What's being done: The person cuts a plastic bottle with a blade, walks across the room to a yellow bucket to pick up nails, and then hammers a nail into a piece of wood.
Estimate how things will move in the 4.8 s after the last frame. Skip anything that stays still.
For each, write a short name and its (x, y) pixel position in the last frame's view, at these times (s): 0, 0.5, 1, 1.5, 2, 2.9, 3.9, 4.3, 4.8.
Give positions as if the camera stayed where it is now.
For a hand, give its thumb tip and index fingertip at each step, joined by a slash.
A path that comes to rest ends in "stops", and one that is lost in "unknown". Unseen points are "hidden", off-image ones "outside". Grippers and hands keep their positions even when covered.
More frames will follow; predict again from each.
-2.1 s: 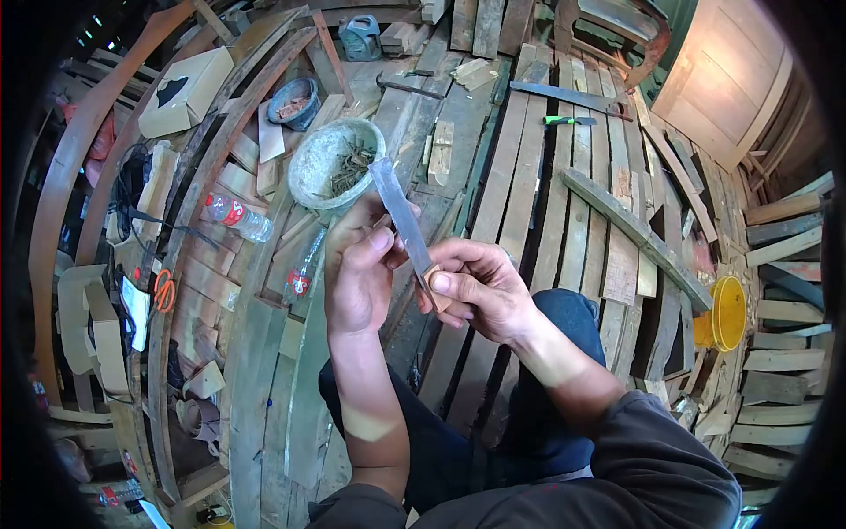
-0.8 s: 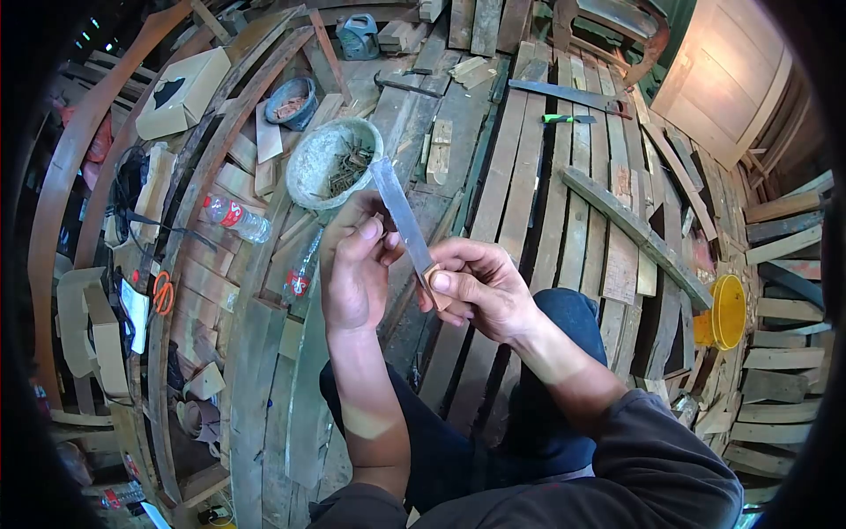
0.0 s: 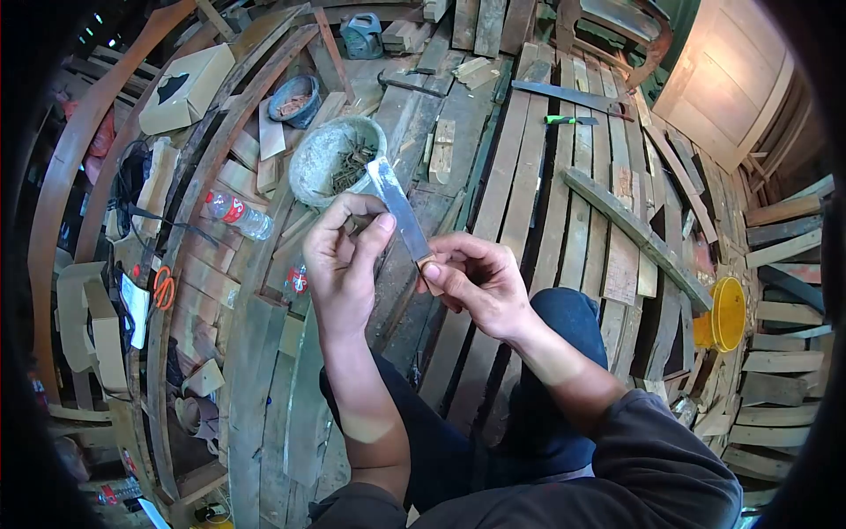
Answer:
small knife with wooden handle: (407, 226) (402, 222) (413, 213) (436, 202) (444, 200) (426, 203) (279, 163) (300, 239) (311, 261)
empty clear plastic bottle with red label: (299, 276) (299, 276) (299, 276) (299, 276) (299, 276) (299, 276) (299, 276) (299, 276) (225, 253)
left hand: (385, 217)/(387, 215) (385, 212)/(384, 212) (372, 206)/(376, 209) (384, 207)/(390, 217) (445, 251)/(436, 242) (429, 265)/(422, 254) (332, 265)/(327, 270) (303, 291)/(295, 295) (304, 288)/(294, 287)
right hand: (432, 271)/(418, 252) (425, 269)/(427, 254) (431, 252)/(432, 248) (451, 226)/(441, 226) (445, 218)/(442, 217) (430, 217)/(432, 223) (286, 159)/(282, 162) (310, 236)/(307, 238) (314, 261)/(317, 263)

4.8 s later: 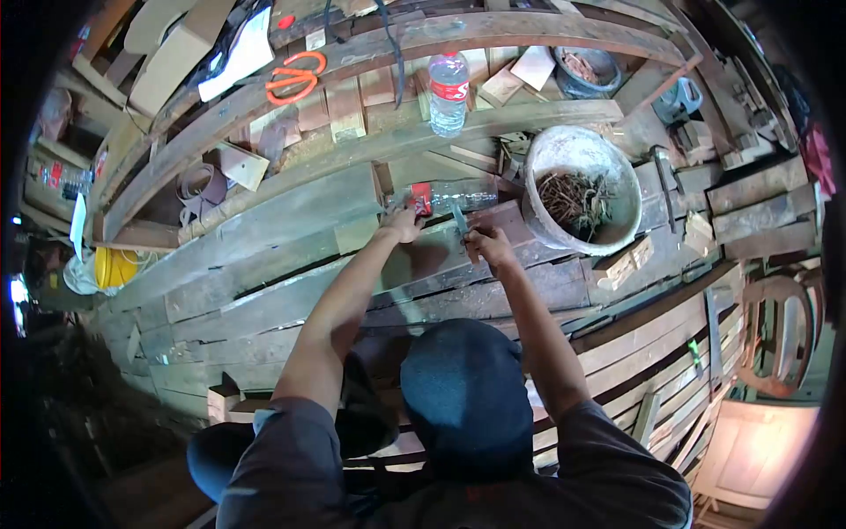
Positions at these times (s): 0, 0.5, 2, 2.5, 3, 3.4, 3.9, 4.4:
small knife with wooden handle: (464, 230) (478, 258) (480, 244) (479, 248) (482, 245) (479, 245) (477, 251) (475, 253)
empty clear plastic bottle with red label: (444, 197) (453, 199) (471, 235) stops
left hand: (422, 224)/(413, 207) (451, 208)/(441, 186) (465, 260)/(460, 231) (463, 257)/(459, 234) (468, 264)/(468, 227) (460, 250)/(461, 243) stops
right hand: (468, 234)/(467, 239) (482, 272)/(484, 274) (481, 255)/(486, 250) (481, 260)/(485, 254) (484, 257)/(489, 255) (482, 257)/(486, 255) (479, 256)/(483, 251) (476, 257)/(479, 250)

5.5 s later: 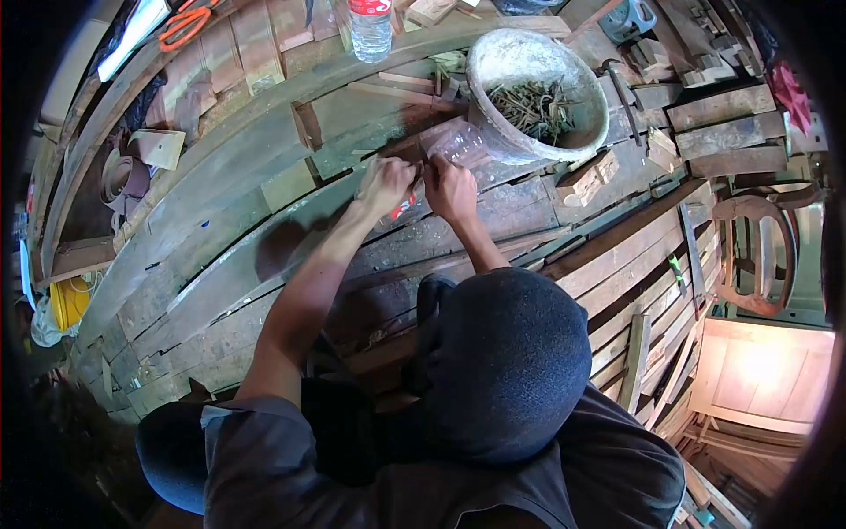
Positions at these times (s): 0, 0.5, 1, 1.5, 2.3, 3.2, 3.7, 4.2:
empty clear plastic bottle with red label: (423, 167) (421, 174) (422, 173) (415, 166) (412, 161) stops
left hand: (410, 179)/(411, 172) (412, 180)/(416, 158) (409, 184)/(404, 160) (401, 170)/(401, 162) (397, 166)/(399, 160) (396, 167)/(398, 162) (394, 171)/(398, 163) (389, 159)/(392, 153)
right hand: (427, 171)/(432, 168) (436, 164)/(438, 168) (437, 165)/(440, 168) (427, 173)/(431, 171) (429, 188)/(433, 183) (423, 185)/(423, 167) (423, 185)/(425, 173) (419, 172)/(423, 170)

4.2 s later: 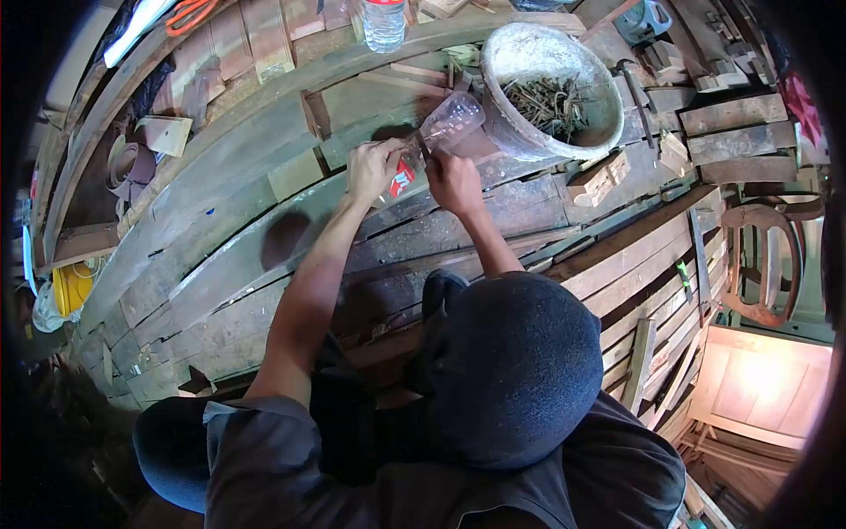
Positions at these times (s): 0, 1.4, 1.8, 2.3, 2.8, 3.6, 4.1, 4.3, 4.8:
left hand: (399, 151)/(402, 144) (406, 154)/(411, 147) (403, 143)/(406, 137) (402, 145)/(408, 139) (409, 153)/(415, 149) (409, 156)/(412, 151) (406, 158)/(413, 154) stops

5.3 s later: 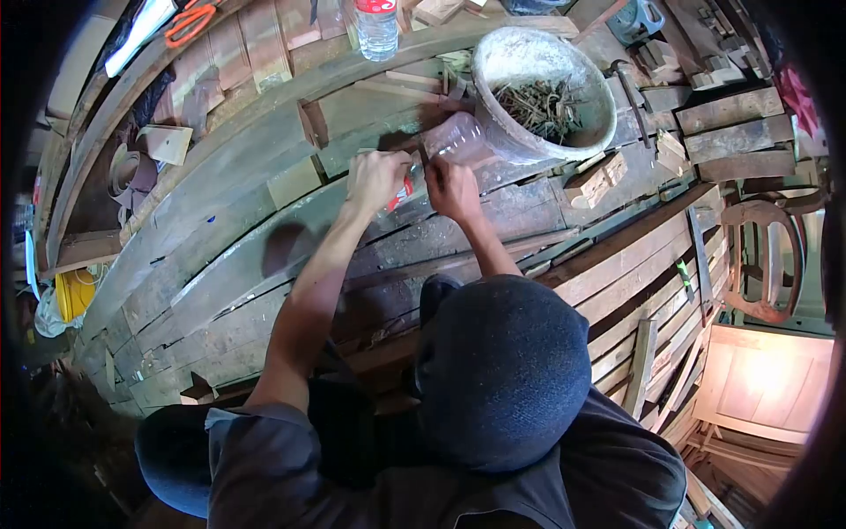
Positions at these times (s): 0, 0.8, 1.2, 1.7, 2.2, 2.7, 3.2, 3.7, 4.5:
small knife with wooden handle: (424, 161) (430, 160) (420, 141) (390, 91) (441, 23) outside outside outside (501, 25)
empty clear plastic bottle with red label: (418, 163) (426, 174) (411, 154) (371, 99) (349, 59) outside outside outside (359, 90)
left hand: (404, 167)/(407, 164) (407, 174)/(413, 166) (395, 145)/(400, 131) (345, 97)/(353, 78) (288, 91)/(288, 71) (246, 37)/outside (262, 81)/outside (262, 75)/(302, 14) (325, 113)/(321, 41)
right hand: (428, 170)/(431, 168) (436, 169)/(439, 170) (426, 140)/(427, 151) (401, 91)/(411, 103) (459, 29)/(449, 49) outside outside outside (508, 26)/(500, 29)

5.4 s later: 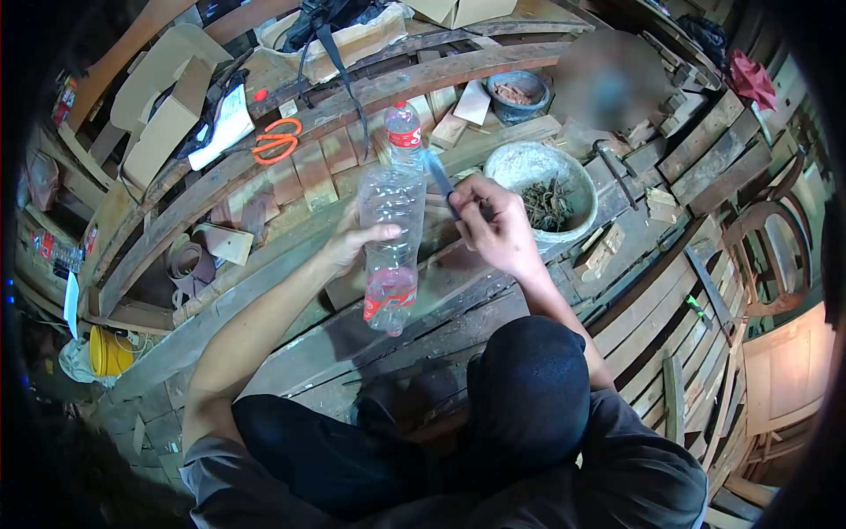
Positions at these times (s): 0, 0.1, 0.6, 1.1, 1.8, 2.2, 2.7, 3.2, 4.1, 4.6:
small knife with wooden handle: (448, 193) (439, 198) (432, 201) (429, 208) (430, 199) (432, 202) (429, 202) (428, 193) (437, 208) (434, 209)
empty clear plastic bottle with red label: (391, 245) (394, 241) (392, 243) (392, 252) (388, 232) (385, 230) (375, 229) (384, 228) (389, 220) (384, 218)
left hand: (398, 229)/(398, 188) (396, 221)/(397, 186) (386, 201)/(396, 180) (411, 229)/(411, 188) (411, 222)/(405, 174) (411, 220)/(402, 170) (404, 212)/(396, 168) (412, 224)/(403, 170) (393, 207)/(399, 149) (392, 204)/(394, 148)
right hand: (462, 207)/(457, 205) (457, 211)/(455, 207) (446, 214)/(452, 215) (444, 220)/(445, 216) (443, 217)/(447, 210) (448, 216)/(447, 212) (442, 219)/(444, 214) (443, 211)/(445, 210) (449, 221)/(456, 225) (446, 225)/(455, 225)

